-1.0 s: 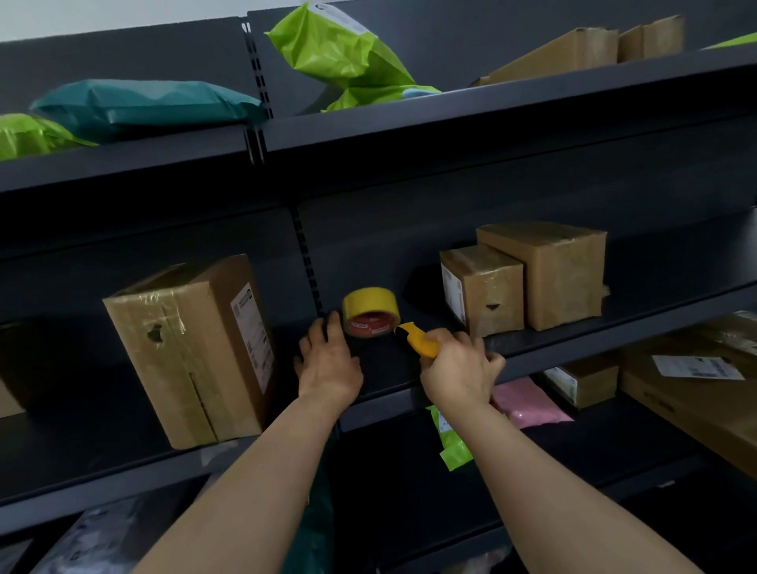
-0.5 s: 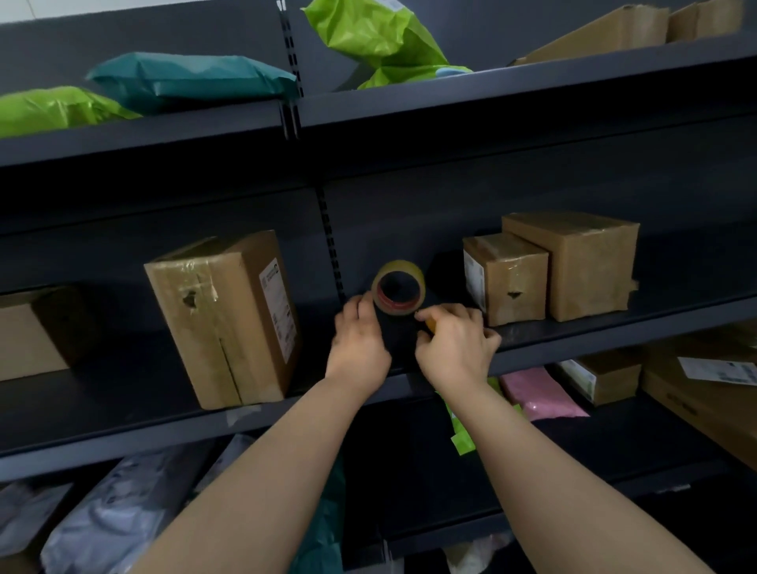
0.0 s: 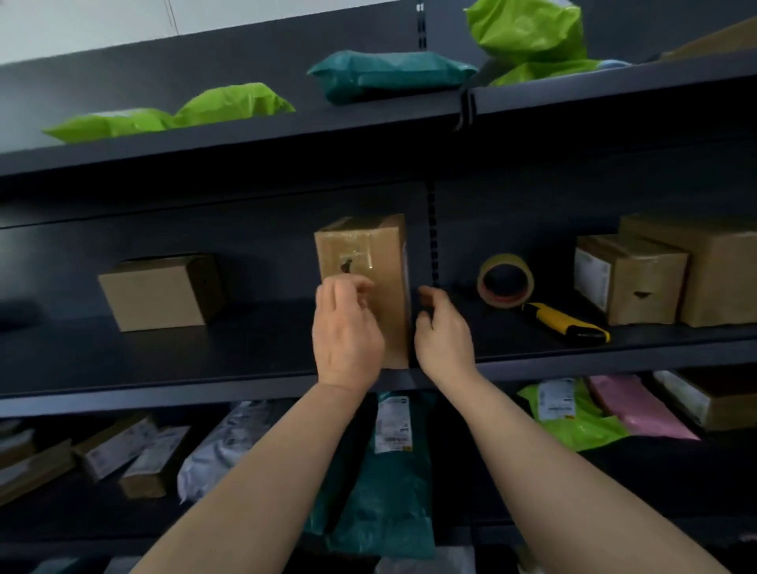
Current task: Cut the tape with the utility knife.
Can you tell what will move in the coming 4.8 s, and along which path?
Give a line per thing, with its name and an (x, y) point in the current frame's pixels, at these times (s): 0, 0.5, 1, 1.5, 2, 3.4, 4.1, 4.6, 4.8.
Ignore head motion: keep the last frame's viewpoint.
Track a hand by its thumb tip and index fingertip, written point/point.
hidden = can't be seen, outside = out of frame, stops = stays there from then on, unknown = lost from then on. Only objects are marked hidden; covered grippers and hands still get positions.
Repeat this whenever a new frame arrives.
long taped cardboard box: (369, 288) (385, 280) (348, 268) (346, 322) (345, 322) (382, 298) (745, 278) outside outside
left hand: (356, 302)/(364, 286) (325, 313)/(335, 306) (264, 251)/(297, 274) (294, 262)/(301, 288) (308, 277)/(310, 264) (349, 338)/(328, 290) (683, 390)/(669, 288) outside outside
right hand: (426, 313)/(421, 286) (406, 331)/(409, 310) (364, 284)/(348, 281) (352, 282)/(362, 293) (353, 282)/(340, 269) (363, 341)/(392, 308) (700, 367)/outside outside outside

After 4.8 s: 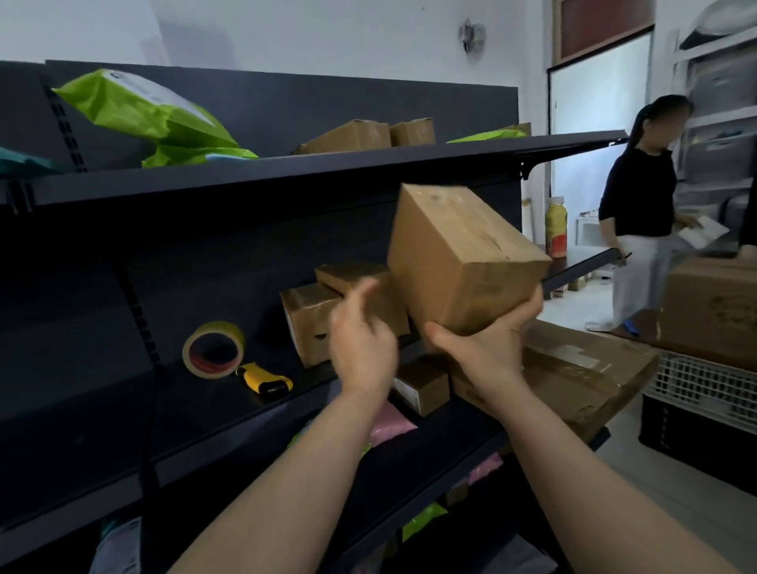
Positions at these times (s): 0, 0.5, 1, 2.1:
long taped cardboard box: (461, 260) (400, 244) (310, 291) (239, 340)
yellow utility knife: (264, 380) (264, 380) (233, 371) (130, 419)
left hand: (371, 320)/(370, 276) (317, 325)/(284, 286) (244, 390)/(197, 379) (206, 406)/(208, 369)
right hand: (425, 327)/(528, 270) (376, 307)/(455, 254) (293, 355)/(367, 277) (233, 397)/(307, 348)

